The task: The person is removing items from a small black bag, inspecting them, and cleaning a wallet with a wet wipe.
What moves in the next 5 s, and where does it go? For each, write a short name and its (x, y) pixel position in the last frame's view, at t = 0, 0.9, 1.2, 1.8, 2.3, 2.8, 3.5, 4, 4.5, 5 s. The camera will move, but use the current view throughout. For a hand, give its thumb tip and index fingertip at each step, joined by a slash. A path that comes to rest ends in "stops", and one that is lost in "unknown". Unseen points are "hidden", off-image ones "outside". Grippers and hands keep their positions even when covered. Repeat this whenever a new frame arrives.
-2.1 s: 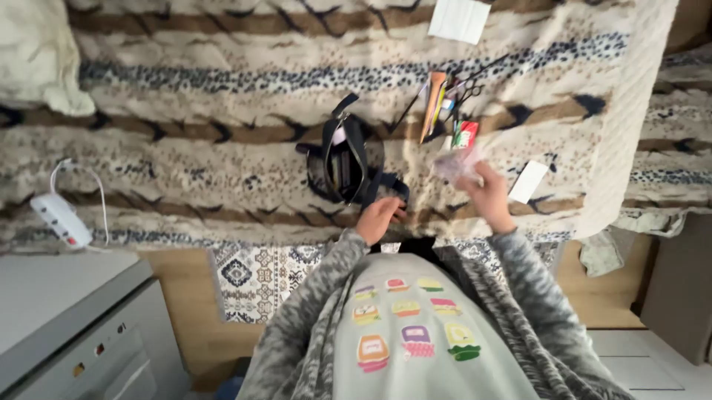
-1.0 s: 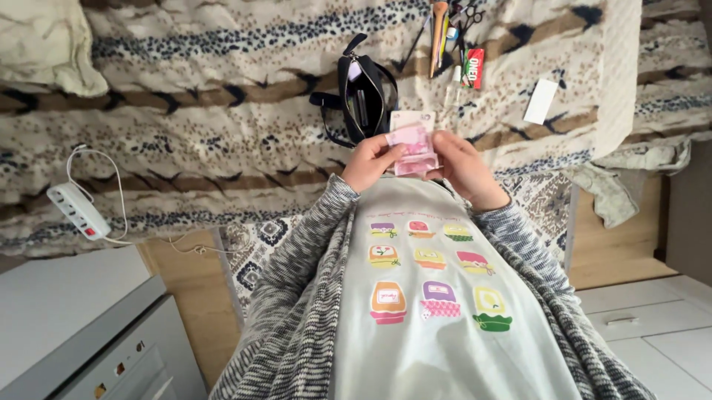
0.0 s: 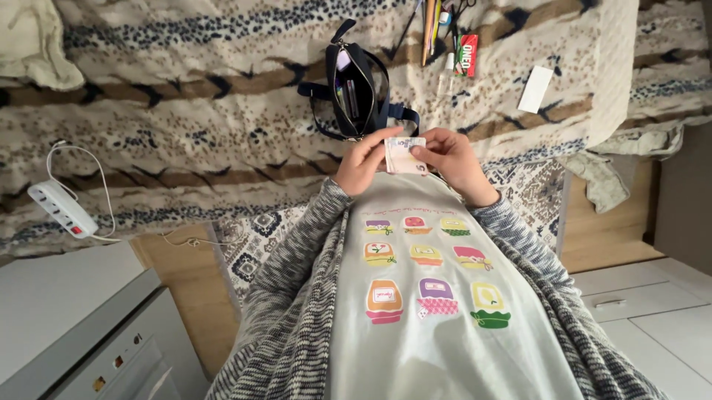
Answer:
small clear spray bottle: (447, 74) (447, 74) (447, 74) (447, 74) (447, 74) (436, 56) (395, 138) (394, 145) (414, 129) (408, 124)
small black zip bag: (352, 90) (360, 84) (364, 76) (362, 77) (359, 78) (357, 86) stops
left hand: (385, 147)/(399, 129) (358, 102)/(352, 85) (361, 98)/(359, 83) (353, 104)/(352, 83) (353, 106)/(349, 87) (370, 119)/(364, 104) (409, 146)/(394, 131) (409, 154)/(394, 132) (372, 126)/(387, 123) (359, 120)/(378, 116)
right hand: (417, 150)/(416, 144) (375, 71)/(378, 69) (375, 56)/(375, 57) (380, 97)/(365, 71) (463, 100)/(465, 97) (432, 75)/(433, 71) (410, 119)/(386, 139) (406, 120)/(387, 138) (420, 106)/(411, 119) (411, 109)/(403, 113)

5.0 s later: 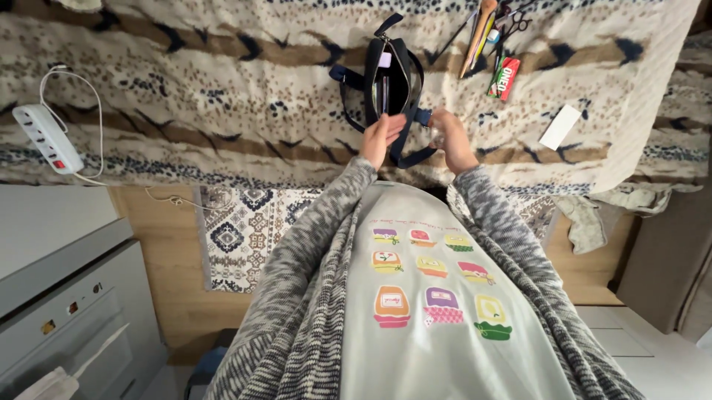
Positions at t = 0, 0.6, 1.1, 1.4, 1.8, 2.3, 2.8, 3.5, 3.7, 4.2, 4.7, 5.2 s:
small clear spray bottle: (436, 131) (430, 115) (400, 73) hidden hidden hidden hidden hidden hidden hidden hidden hidden
dark card wallet: hidden hidden hidden hidden hidden hidden hidden (457, 101) (455, 128) (400, 107) (388, 100) hidden
left hand: (383, 115)/(401, 116) (363, 98)/(368, 125) (378, 111)/(380, 129) (376, 116)/(381, 129) (405, 137)/(417, 116) (414, 137)/(430, 136) (377, 119)/(369, 94) (383, 122)/(374, 96) (388, 111)/(361, 96) (407, 107)/(375, 103) (417, 122)/(405, 115) (424, 125)/(404, 99)
right hand: (440, 116)/(431, 119) (426, 126)/(425, 107) (393, 94)/(411, 71) (407, 84)/(412, 73) (402, 123)/(406, 93) (429, 112)/(424, 97) (381, 107)/(383, 103) (461, 114)/(464, 100) (458, 141)/(467, 125) (425, 107)/(415, 94) (401, 110)/(393, 100) (397, 98)/(401, 81)

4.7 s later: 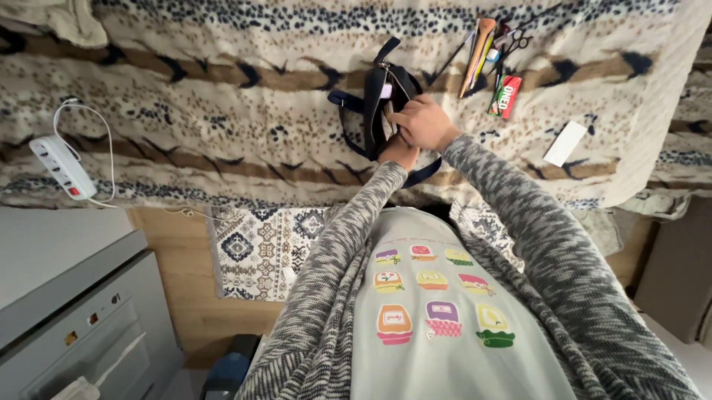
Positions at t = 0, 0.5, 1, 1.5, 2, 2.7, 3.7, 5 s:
red and green gum pack: (505, 96) (505, 96) (505, 96) (505, 96) (501, 85) (480, 113) (398, 130) hidden
small black zip bag: (388, 109) (394, 110) (402, 105) (399, 105) (389, 97) (381, 105) (383, 115) (385, 111)
left hand: (419, 138)/(407, 129) (427, 139)/(406, 113) (430, 145)/(419, 112) (391, 157)/(386, 136) (392, 155)/(385, 135) (425, 154)/(422, 139) (383, 148)/(362, 132) (383, 148)/(365, 131)
right hand: (402, 130)/(394, 120) (398, 116)/(402, 97) (387, 121)/(398, 116) (468, 122)/(469, 118) (491, 97)/(506, 96) (467, 131)/(469, 127) (400, 133)/(404, 127) (383, 115)/(386, 115)

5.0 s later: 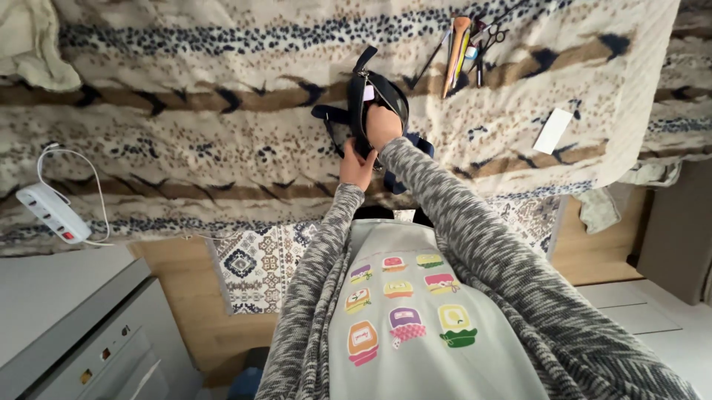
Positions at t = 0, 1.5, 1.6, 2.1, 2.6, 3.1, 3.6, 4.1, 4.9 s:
black makeup brush with pale tip: (511, 16) (511, 16) outside (516, 57) (438, 143) (429, 146) (419, 183) (429, 181) (406, 170)
white folded wet wipe: (552, 130) (552, 130) (552, 130) (552, 130) (552, 130) (503, 96) (469, 154) (488, 158) (487, 130)
small black zip bag: (373, 113) (379, 109) (378, 113) (382, 106) (336, 119) stops
left hand: (375, 151)/(355, 136) (374, 148)/(350, 135) (375, 146)/(350, 133) (379, 139)/(351, 122) (432, 159)/(431, 164) (418, 170)/(427, 176) (412, 195)/(408, 183) (419, 196)/(425, 206) (397, 176)/(405, 197)
right hand: (372, 117)/(375, 116) (500, 41)/(501, 36) (503, 34)/(505, 1) (499, 69)/(500, 73) (470, 141)/(471, 129) (488, 103)/(500, 103) (479, 166)/(467, 142) (501, 167)/(484, 149) (499, 129)/(487, 111)

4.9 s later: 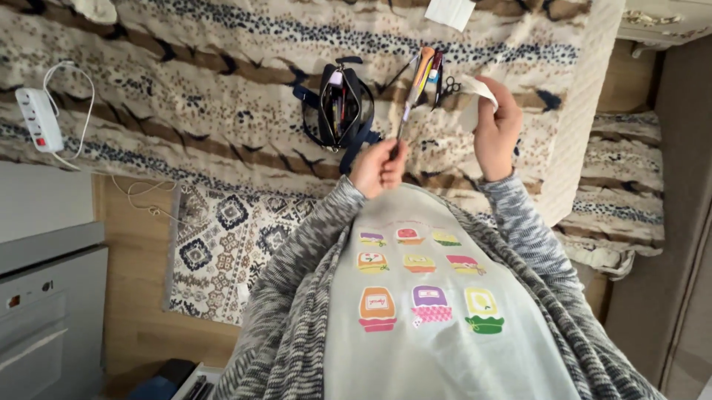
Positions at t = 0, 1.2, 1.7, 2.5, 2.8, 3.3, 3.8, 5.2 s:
black makeup brush with pale tip: (403, 124) (395, 128) (396, 117) (354, 83) hidden hidden hidden hidden
white folded wet wipe: (476, 93) (409, 123) (406, 114) (461, 129) (453, 134) (436, 145) (416, 157) (453, 218)
orange makeup brush: (422, 69) (422, 69) (422, 69) (422, 69) (422, 69) (448, 63) (404, 110) (417, 209)
left hand: (392, 136)/(396, 155) (395, 153)/(400, 150) (396, 142)/(390, 136) (358, 106)/(354, 96) (365, 142)/(364, 129) (377, 166)/(378, 161) (403, 126)/(414, 133) (408, 215)/(407, 198)
right hand: (486, 97)/(478, 79) (403, 122)/(396, 124) (397, 118)/(394, 120) (465, 127)/(457, 132) (440, 95)/(440, 107) (433, 96)/(437, 104) (420, 153)/(416, 142) (463, 217)/(449, 210)

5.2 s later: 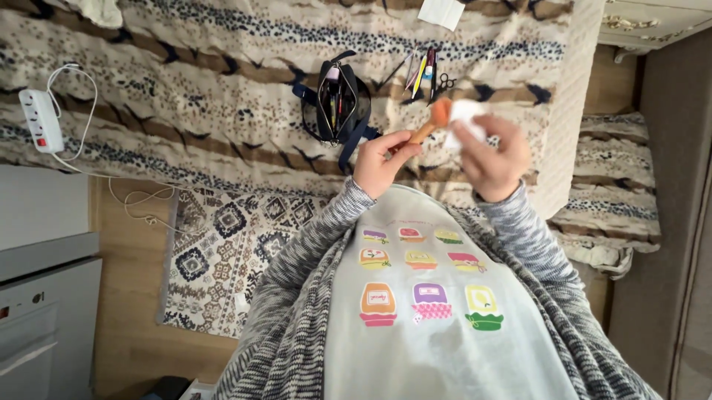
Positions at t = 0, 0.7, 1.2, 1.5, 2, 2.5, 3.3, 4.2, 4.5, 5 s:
white folded wet wipe: (465, 120) (466, 113) (492, 105) (404, 120) (442, 151) (452, 145) hidden (424, 123) (425, 99) (373, 149)
orange makeup brush: (427, 127) (423, 139) (412, 120) (392, 103) (342, 122) (355, 104) (345, 125) stops
thin black makeup brush: (393, 73) (393, 73) (393, 73) (393, 73) (393, 73) (393, 73) (393, 73) (416, 116) (384, 129) (381, 157)
left hand: (416, 149)/(414, 134) (412, 154)/(406, 142) (396, 144)/(404, 135) (384, 121)/(397, 119) (348, 123)/(341, 133) (361, 112)/(351, 113) (369, 136)/(366, 129) (403, 120)/(404, 114) (369, 151)/(369, 146) (362, 176)/(367, 168)
right hand: (472, 137)/(459, 125) (469, 134)/(460, 117) (496, 109)/(493, 95) (415, 139)/(400, 116) (456, 156)/(444, 148) (461, 150)/(451, 142) (419, 81)/(419, 99) (411, 110)/(412, 115) (427, 100)/(431, 87) (382, 153)/(377, 151)

